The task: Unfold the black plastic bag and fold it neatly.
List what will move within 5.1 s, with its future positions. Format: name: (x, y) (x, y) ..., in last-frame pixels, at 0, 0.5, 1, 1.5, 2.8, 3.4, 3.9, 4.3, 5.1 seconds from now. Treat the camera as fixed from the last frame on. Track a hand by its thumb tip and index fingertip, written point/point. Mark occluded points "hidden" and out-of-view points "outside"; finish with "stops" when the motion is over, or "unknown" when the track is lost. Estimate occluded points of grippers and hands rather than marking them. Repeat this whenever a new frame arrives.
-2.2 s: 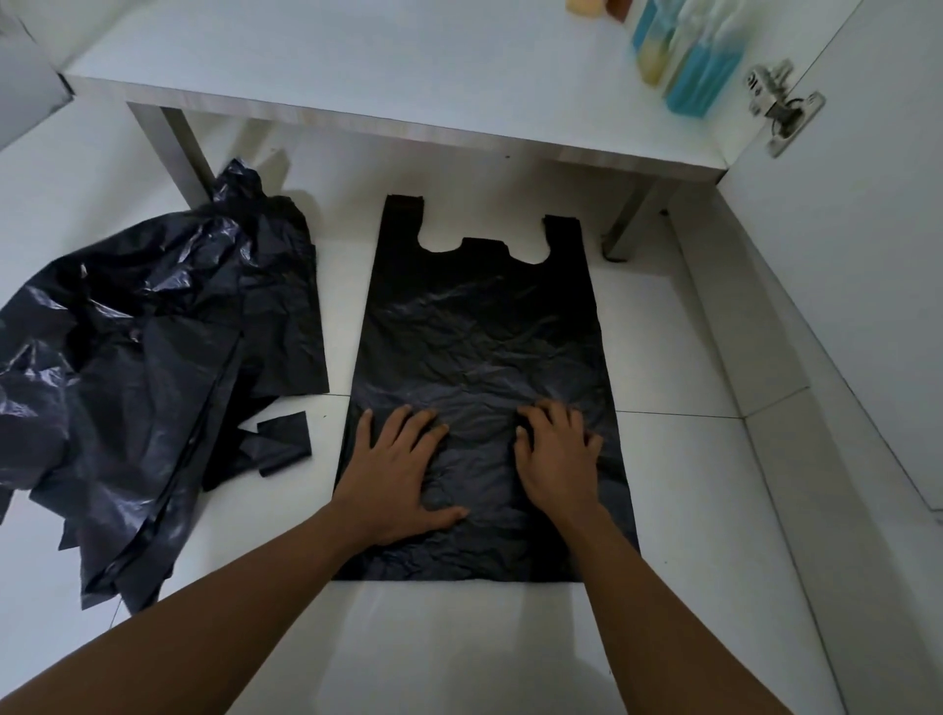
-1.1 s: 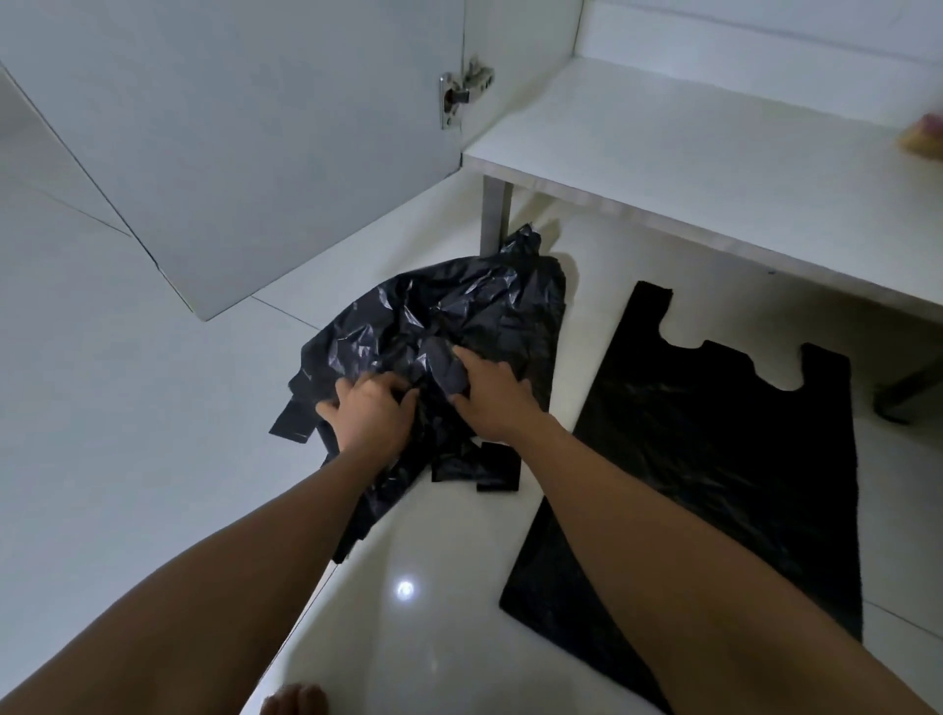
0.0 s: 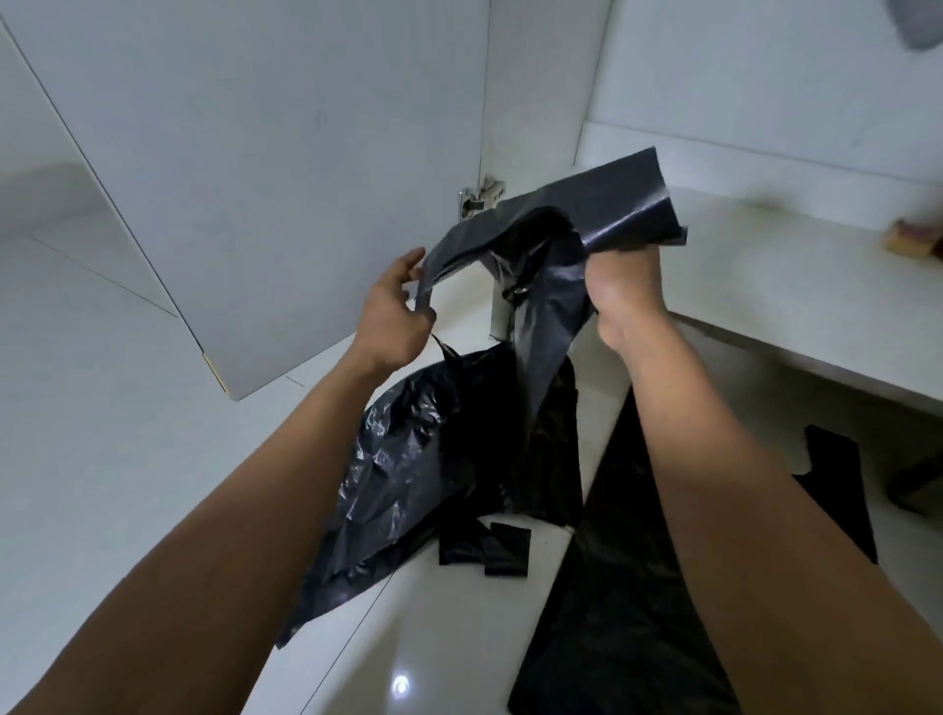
black plastic bag: (542, 265) (839, 526) (753, 607) (721, 632) (722, 614) (722, 614) (720, 612) (726, 599) (729, 581)
left hand: (434, 305)/(423, 258) (672, 347)/(663, 354) (676, 427)/(705, 470) (663, 501)/(631, 475) outside/(668, 631) outside/(662, 649) outside/(671, 645) (708, 609)/(677, 552) (718, 618)/(675, 528)

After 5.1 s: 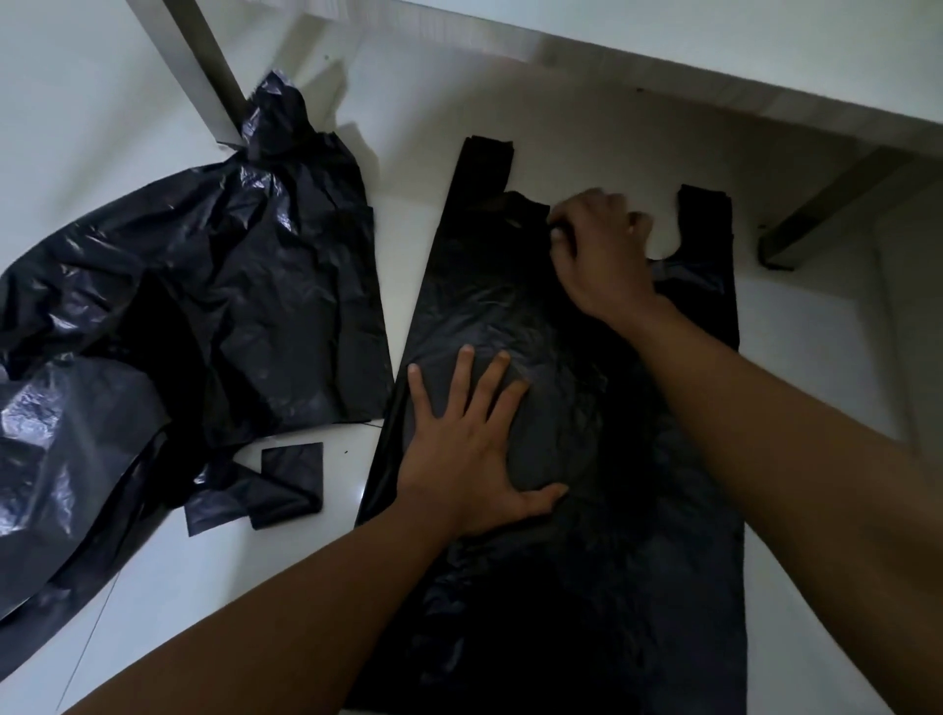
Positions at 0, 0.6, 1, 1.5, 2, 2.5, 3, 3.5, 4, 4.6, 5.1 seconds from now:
black plastic bag: (575, 435) (547, 421) (574, 449) (596, 451) (586, 455) (593, 452) (570, 509) (551, 560) (489, 698) stops
black plastic bag: (111, 398) (111, 398) (111, 398) (111, 398) (111, 398) (111, 398) (111, 398) (111, 398) (111, 398) (148, 384) (70, 389)
left hand: (563, 481)/(517, 377) (568, 482)/(519, 374) (575, 500)/(519, 377) (575, 505)/(521, 382) (577, 504)/(521, 379) (577, 503)/(520, 377) (569, 488)/(525, 378) (489, 493)/(468, 426) (322, 397)/(295, 352) (117, 391)/(96, 393) outside
right hand: (561, 234)/(555, 225) (480, 165)/(487, 141) (592, 327)/(598, 318) (687, 229)/(716, 212) (688, 252)/(698, 239) (690, 228)/(696, 213) (583, 413)/(588, 397) (599, 432)/(588, 394) (521, 388)/(519, 358) (135, 427)/(156, 384) (60, 398)/(74, 370)

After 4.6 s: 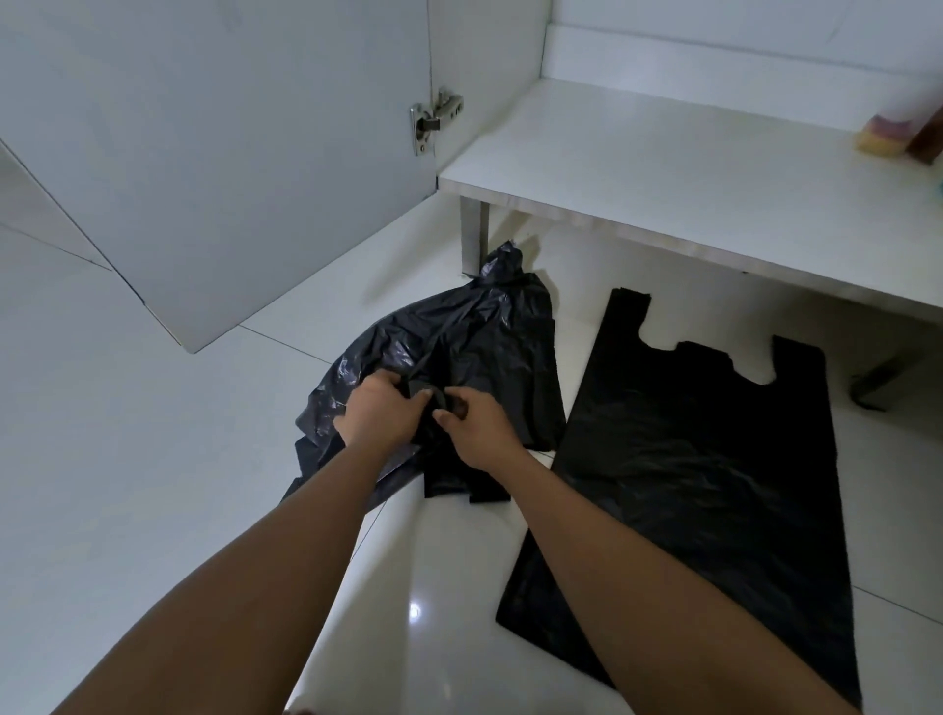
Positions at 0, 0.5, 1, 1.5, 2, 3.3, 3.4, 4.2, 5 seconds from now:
black plastic bag: (415, 398) (395, 387) (413, 403) (444, 355) (541, 192) (680, 508) (681, 509) (672, 521) (658, 512)
left hand: (430, 389)/(409, 391) (416, 291)/(402, 304) (411, 304)/(415, 312) (400, 234)/(437, 213) (419, 129)/(472, 104) (666, 497)/(640, 433) (658, 495)/(625, 447) (644, 530)/(608, 458) (619, 502)/(591, 432)
right hand: (438, 410)/(442, 392) (419, 382)/(426, 371) (465, 319)/(460, 348) (475, 328)/(508, 297) (644, 245)/(676, 247) (799, 508)/(847, 500) (796, 498)/(819, 503) (794, 447)/(806, 428) (707, 499)/(732, 477)

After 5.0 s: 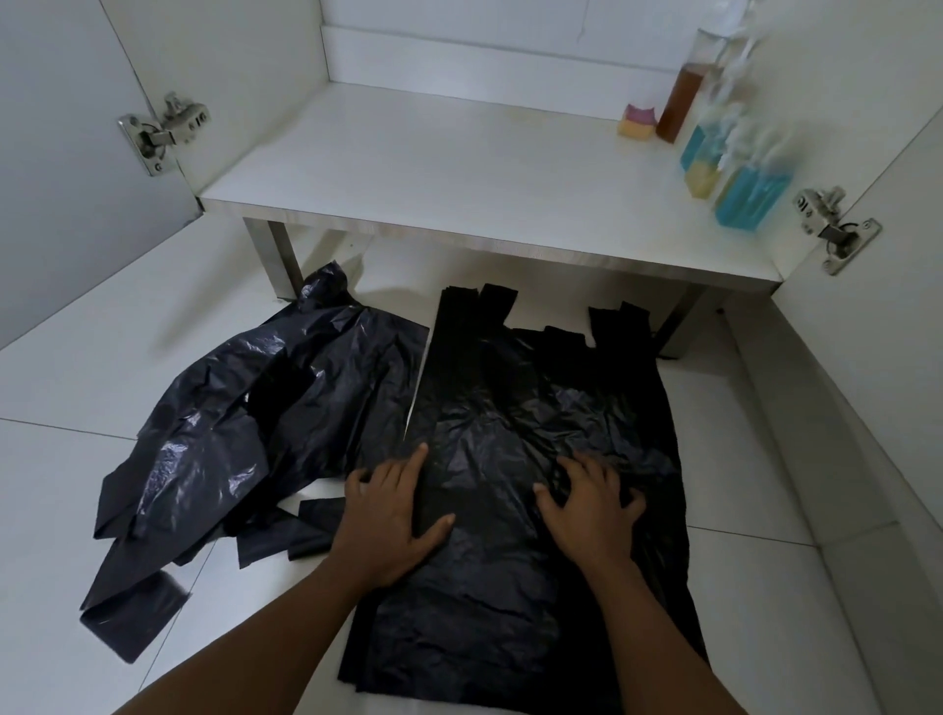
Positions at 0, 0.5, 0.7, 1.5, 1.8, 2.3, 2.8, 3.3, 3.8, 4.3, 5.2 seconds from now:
black plastic bag: (508, 501) (510, 494) (509, 503) (506, 500) (510, 500) (512, 487) (517, 484) (516, 484) (517, 483) (516, 491) (520, 469)
left hand: (452, 510)/(421, 443) (445, 525)/(415, 490) (453, 522)/(423, 481) (461, 389)/(439, 361) (479, 338)/(449, 327) (475, 309)/(467, 297) (441, 280)/(430, 272) (479, 312)/(450, 295) (462, 310)/(468, 309) (455, 328)/(451, 325) (466, 269)/(451, 258)
right hand: (538, 480)/(561, 452) (504, 499)/(531, 456) (502, 498)/(530, 462) (505, 504)/(532, 474) stops

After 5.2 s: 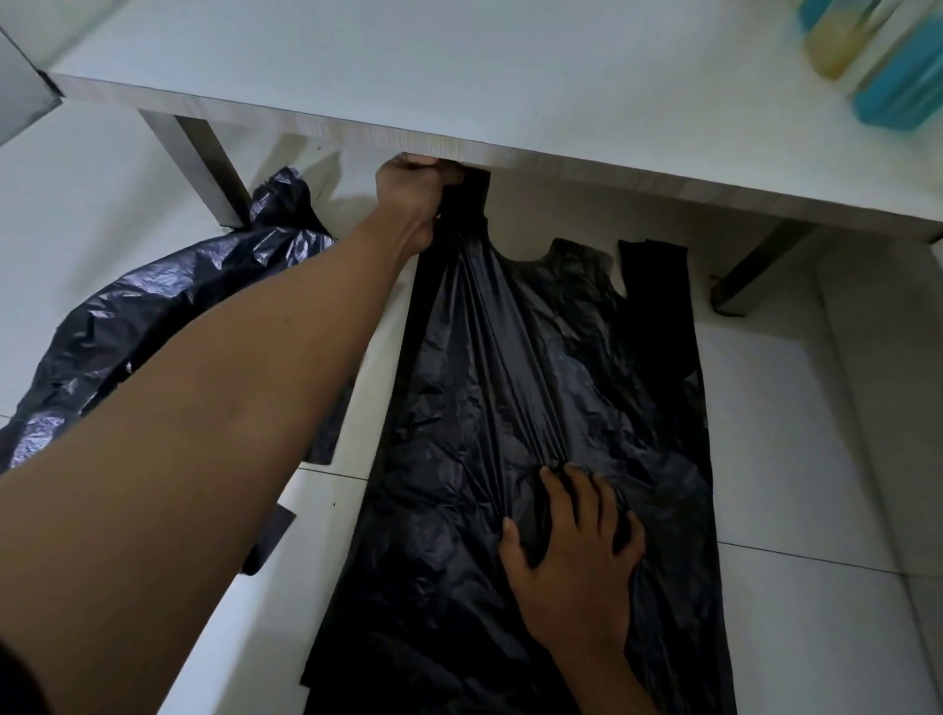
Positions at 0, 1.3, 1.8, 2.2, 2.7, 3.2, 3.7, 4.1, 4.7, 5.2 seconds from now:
black plastic bag: (530, 472) (524, 557) (529, 570) (532, 595) (541, 574) (532, 584) (538, 578) (537, 548) (533, 541) (535, 519)
left hand: (467, 191)/(446, 173) (439, 477)/(381, 400) (421, 478)/(383, 390) (435, 556)/(390, 459) (427, 543)/(374, 459) (435, 546)/(382, 463) (467, 663)/(454, 553) (471, 671)/(458, 554) (496, 527)/(472, 452) (518, 558)/(481, 434)
right hand: (510, 519)/(545, 478) (505, 526)/(541, 475) (491, 546)/(538, 473) (554, 575)/(597, 537) (685, 566)/(722, 551) (698, 565)/(742, 548) (479, 639)/(498, 600) (740, 632)/(768, 617) (519, 504)/(531, 454) (633, 383)/(670, 342)

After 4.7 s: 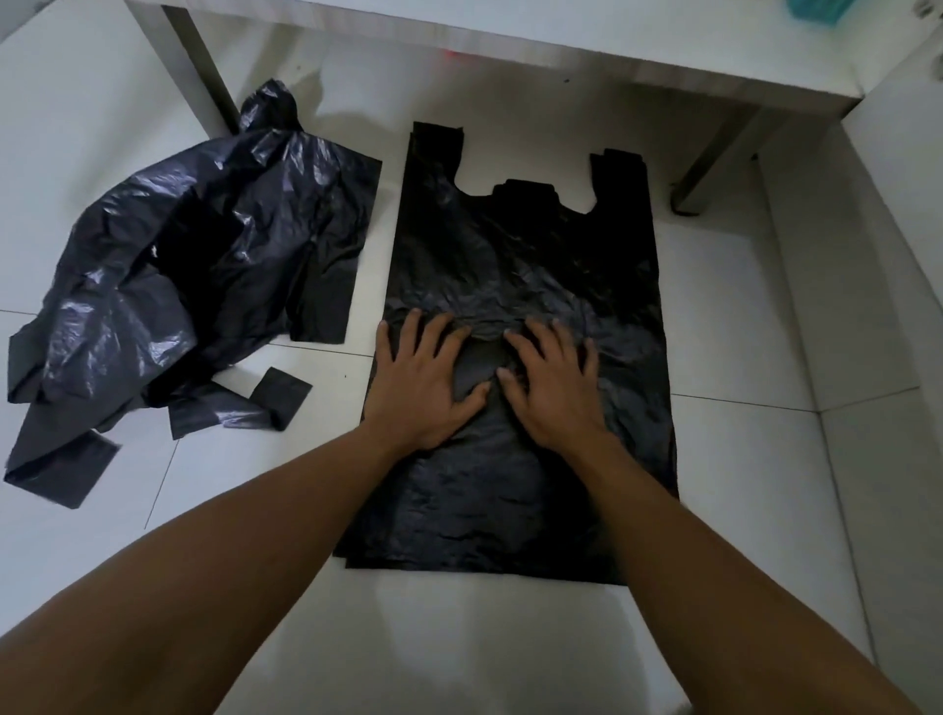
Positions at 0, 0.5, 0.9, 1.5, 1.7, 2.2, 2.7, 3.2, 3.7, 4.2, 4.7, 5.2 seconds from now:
black plastic bag: (519, 369) (519, 353) (517, 339) (505, 349) (507, 366) (514, 375) (495, 386) stops
black plastic bag: (192, 258) (192, 258) (192, 258) (192, 258) (192, 258) (192, 258) (192, 258) (219, 286) (214, 242) (478, 95) (540, 273) (552, 330)
left hand: (487, 384)/(463, 330) (506, 404)/(471, 312) (507, 405)/(469, 311) (509, 405)/(467, 309) (508, 408)/(468, 312) (473, 421)/(453, 359) (427, 374)/(410, 324) (285, 348)/(276, 318) (174, 213)/(171, 201) (271, 20)/outside (436, 350)/(466, 315) (459, 353)/(419, 366)
right hand: (506, 368)/(515, 331) (601, 261)/(633, 229) (496, 293)/(495, 247) (515, 292)/(525, 259) (524, 372)/(539, 339) (525, 378)/(541, 343) (533, 324)/(542, 318) (311, 283)/(328, 238) (290, 155)/(294, 163) (612, 14)/outside (612, 353)/(642, 325) (622, 332)/(642, 324)

